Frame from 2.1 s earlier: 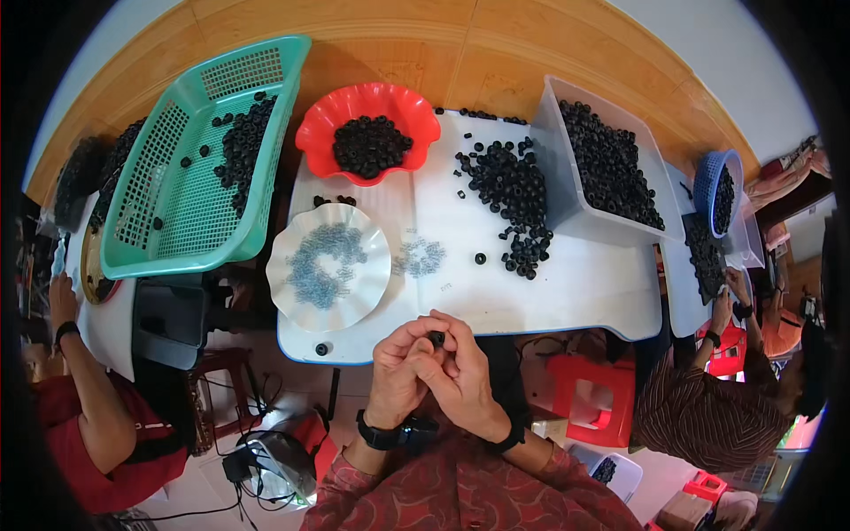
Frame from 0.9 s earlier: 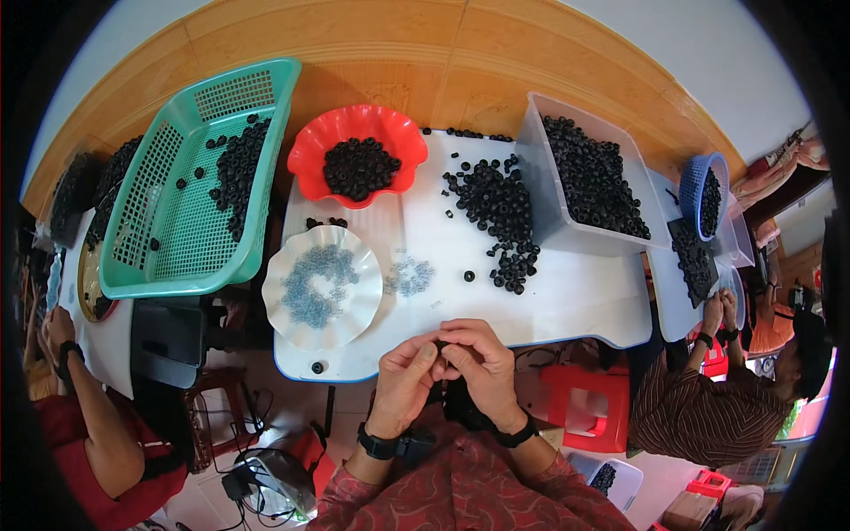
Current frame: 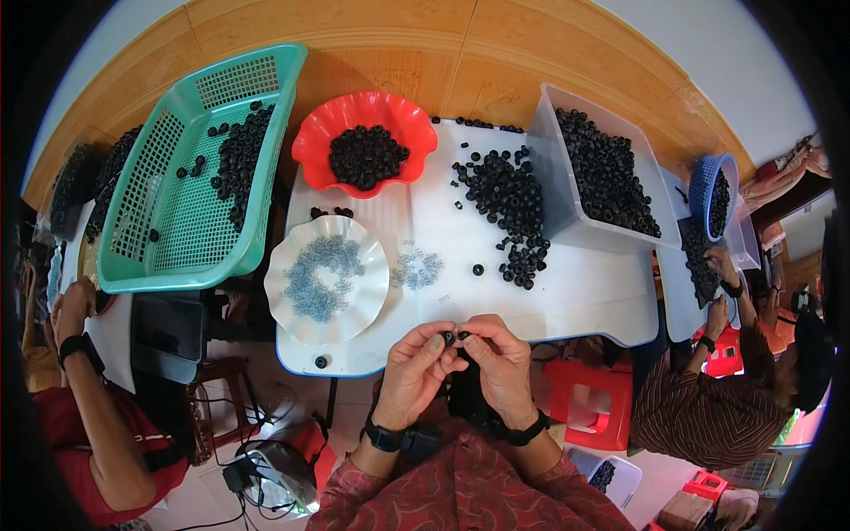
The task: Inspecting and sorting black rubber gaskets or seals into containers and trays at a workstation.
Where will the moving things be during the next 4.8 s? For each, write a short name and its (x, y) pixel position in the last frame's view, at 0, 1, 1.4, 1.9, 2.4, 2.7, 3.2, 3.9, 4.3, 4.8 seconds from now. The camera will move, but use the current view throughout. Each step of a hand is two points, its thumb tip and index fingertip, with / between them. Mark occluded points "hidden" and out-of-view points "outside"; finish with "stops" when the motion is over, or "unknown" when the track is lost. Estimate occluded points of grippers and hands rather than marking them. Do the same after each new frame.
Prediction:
black rubber ring seal: (450, 339) (455, 342) (455, 344) (453, 343) (454, 343) (453, 345) (454, 345) (449, 350) (443, 350) (435, 351)
left hand: (437, 339)/(450, 324) (439, 341)/(452, 326) (439, 343)/(452, 328) (441, 345)/(451, 329) (444, 344)/(449, 325) (439, 346)/(447, 332) (439, 345)/(449, 332) (435, 345)/(445, 334) (446, 354)/(448, 336) (441, 349)/(447, 333)
right hand: (468, 341)/(464, 328) (469, 344)/(462, 331) (468, 345)/(461, 333) (465, 344)/(459, 333) (465, 343)/(456, 333) (466, 343)/(458, 333) (465, 346)/(459, 335) (456, 351)/(452, 342) (456, 357)/(452, 347) (451, 360)/(465, 326)

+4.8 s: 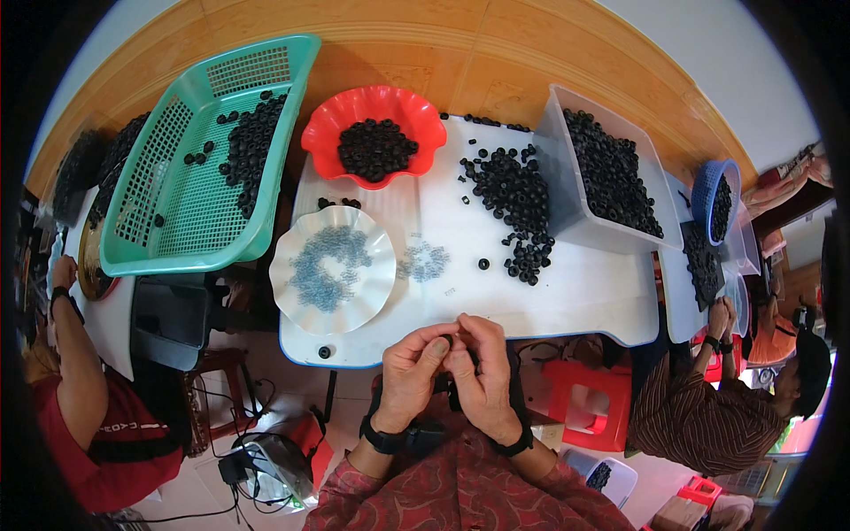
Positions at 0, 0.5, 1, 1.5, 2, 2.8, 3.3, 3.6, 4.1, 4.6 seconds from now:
left hand: (446, 342)/(452, 326) (423, 342)/(439, 331) (425, 346)/(433, 327) (428, 337)/(438, 316) (418, 333)/(436, 317) (423, 339)/(440, 319) (425, 343)/(442, 322) (429, 344)/(442, 321) (429, 343)/(442, 326) (441, 348)/(448, 333)
right hand: (455, 352)/(470, 319) (407, 362)/(422, 328) (426, 350)/(430, 321) (433, 346)/(438, 317) (432, 355)/(449, 317) (446, 345)/(450, 334) (445, 345)/(450, 332) (444, 346)/(449, 330) (420, 359)/(443, 322) (420, 347)/(428, 327)

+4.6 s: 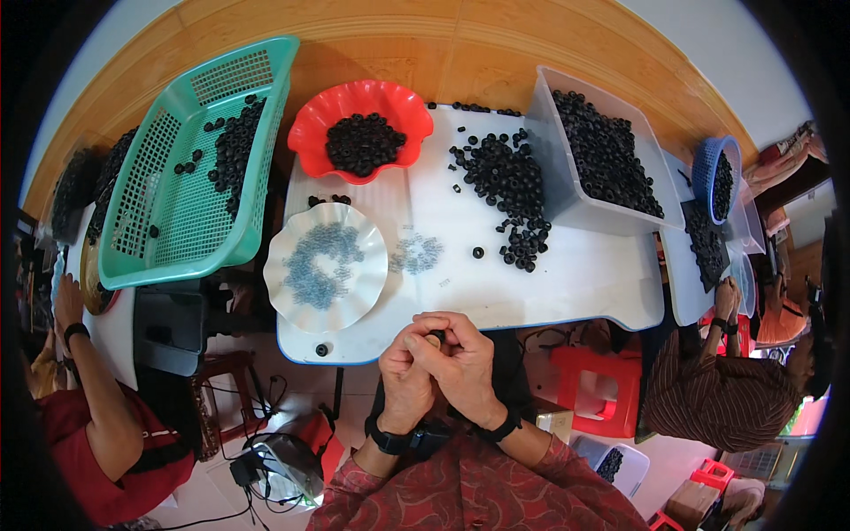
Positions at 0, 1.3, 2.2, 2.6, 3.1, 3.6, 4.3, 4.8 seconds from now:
black rubber ring seal: (437, 336) (434, 333) (431, 308) (413, 200) hidden hidden hidden hidden
left hand: (437, 340)/(443, 325) (439, 341)/(433, 319) (438, 322)/(429, 295) (421, 312)/(415, 289) (424, 310)/(421, 290) (428, 315)/(428, 295) (429, 318)/(429, 297) unknown
right hand: (416, 340)/(423, 319) (446, 336)/(441, 322) (447, 308)/(440, 304) (428, 199)/(419, 205) (436, 154)/(435, 149) (416, 146)/(418, 146) (407, 156)/(408, 153) (409, 150)/(407, 151)

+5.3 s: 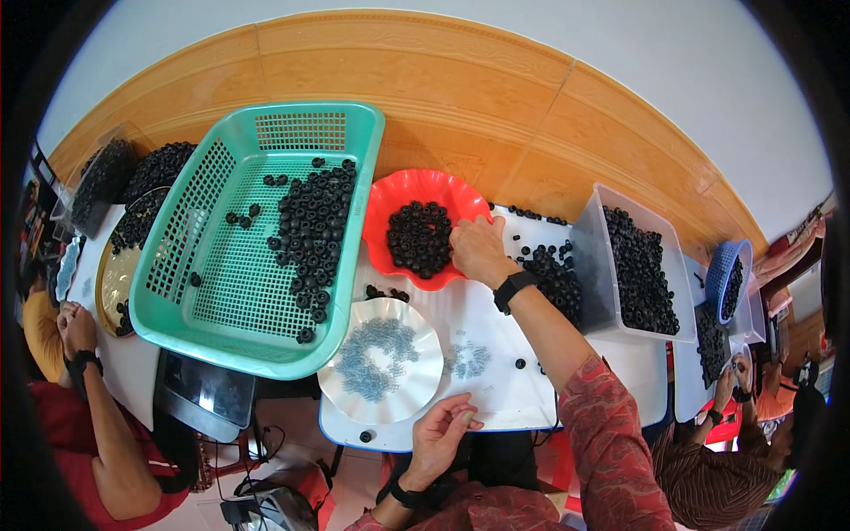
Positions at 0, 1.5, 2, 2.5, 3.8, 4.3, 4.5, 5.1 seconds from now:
right hand: (462, 249)/(459, 249) (458, 247)/(455, 251) (482, 250)/(482, 252) (461, 245)/(459, 251) (465, 247)/(468, 249) (500, 254)/(497, 253) (480, 235)/(468, 232) (467, 249)/(457, 255)

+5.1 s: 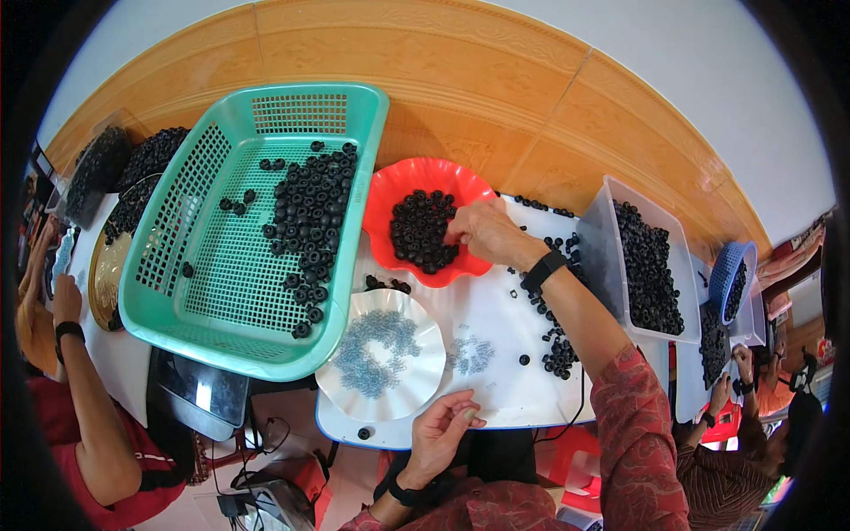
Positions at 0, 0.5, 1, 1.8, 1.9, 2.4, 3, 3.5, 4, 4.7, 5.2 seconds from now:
right hand: (471, 240)/(460, 246) (470, 234)/(455, 235) (471, 243)/(454, 240) (484, 211)/(469, 209) (487, 214)/(470, 210) (488, 231)/(475, 235) (468, 234)/(450, 233) (490, 221)/(475, 219) (492, 213)/(476, 209) (497, 218)/(487, 213) (470, 249)/(446, 244)

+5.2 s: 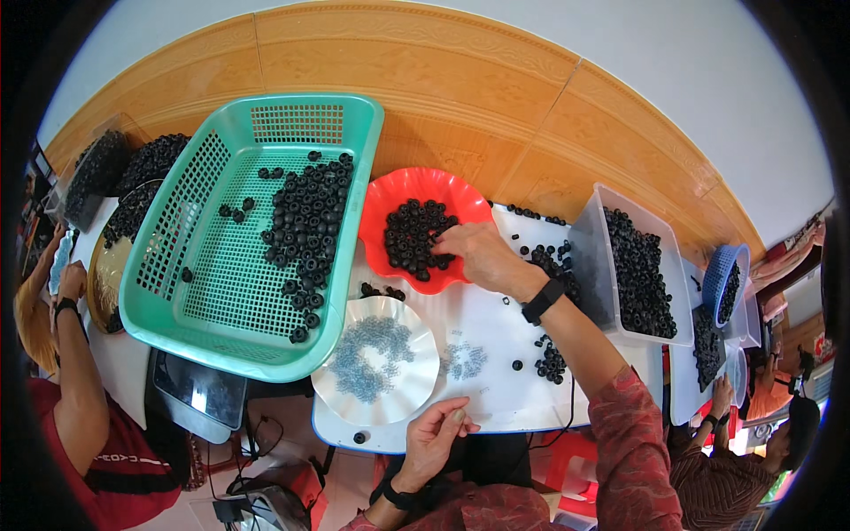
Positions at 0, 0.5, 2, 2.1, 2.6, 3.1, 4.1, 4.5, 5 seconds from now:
right hand: (463, 257)/(440, 252) (482, 246)/(464, 245) (461, 257)/(450, 257) (467, 251)/(457, 247) (524, 355)/(518, 346) (519, 394)/(513, 385) (442, 267)/(442, 266) (434, 270)/(437, 259) (429, 271)/(430, 255)

